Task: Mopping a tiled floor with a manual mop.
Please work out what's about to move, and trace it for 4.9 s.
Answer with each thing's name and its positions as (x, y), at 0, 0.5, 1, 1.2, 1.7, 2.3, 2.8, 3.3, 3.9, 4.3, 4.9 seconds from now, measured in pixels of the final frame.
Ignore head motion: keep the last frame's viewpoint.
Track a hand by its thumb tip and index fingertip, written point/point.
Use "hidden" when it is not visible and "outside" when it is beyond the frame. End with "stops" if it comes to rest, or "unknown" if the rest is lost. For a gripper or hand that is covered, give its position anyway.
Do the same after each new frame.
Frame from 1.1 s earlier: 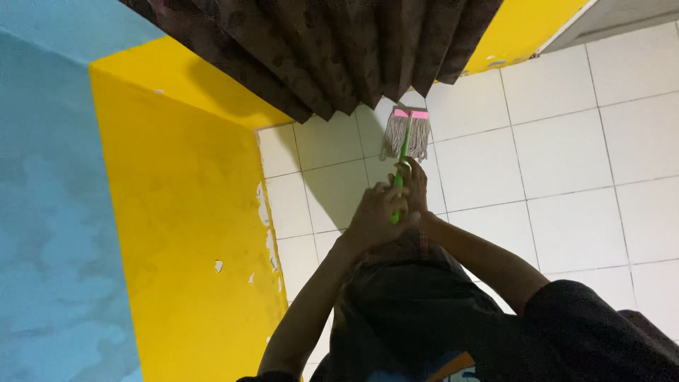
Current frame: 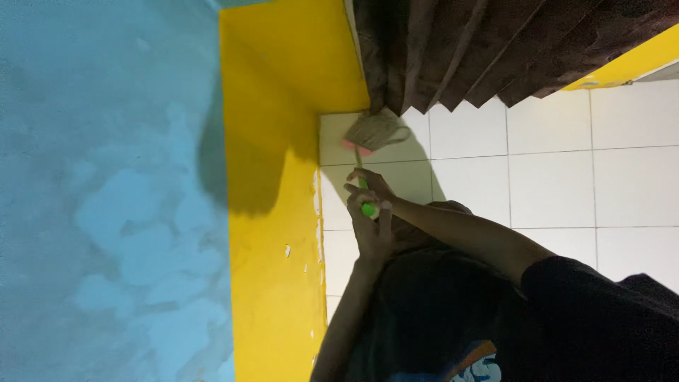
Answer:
string mop with green handle and pink clamp: (359, 152) (363, 193) (517, 213) (572, 232) (656, 297) (512, 293) (368, 330) (414, 375) outside outside outside
left hand: (387, 206)/(375, 201) (424, 223)/(418, 221) (567, 298)/(550, 293) (597, 312)/(586, 311) (597, 323)/(579, 336) (506, 361)/(489, 378) outside outside outside outside outside
right hand: (347, 187)/(349, 177) (376, 206)/(374, 207) (484, 231)/(485, 230) (514, 248)/(517, 243) (547, 288)/(550, 285) (453, 295)/(454, 289) (370, 345)/(381, 341) (411, 350)/(421, 351) outside outside outside

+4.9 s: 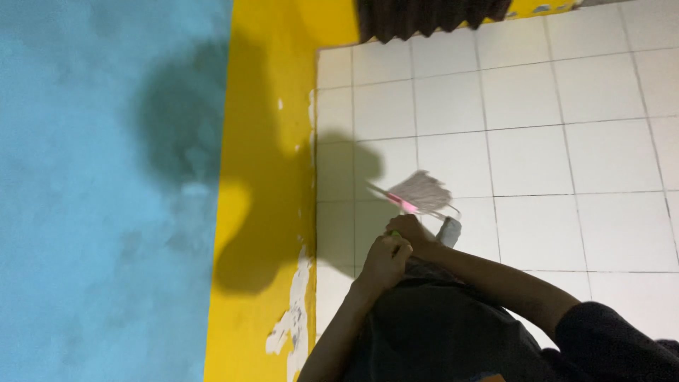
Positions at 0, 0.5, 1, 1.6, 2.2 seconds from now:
string mop with green handle and pink clamp: (404, 205) (341, 257) (489, 272) (626, 325) (468, 365)
left hand: (410, 248)/(405, 255) (394, 274)/(390, 278) (537, 327)/(524, 327) (558, 369)/(549, 379) outside
right hand: (388, 235)/(388, 232) (357, 270)/(357, 266) (468, 282)/(466, 275) (529, 329)/(535, 327) (442, 367)/(445, 355)

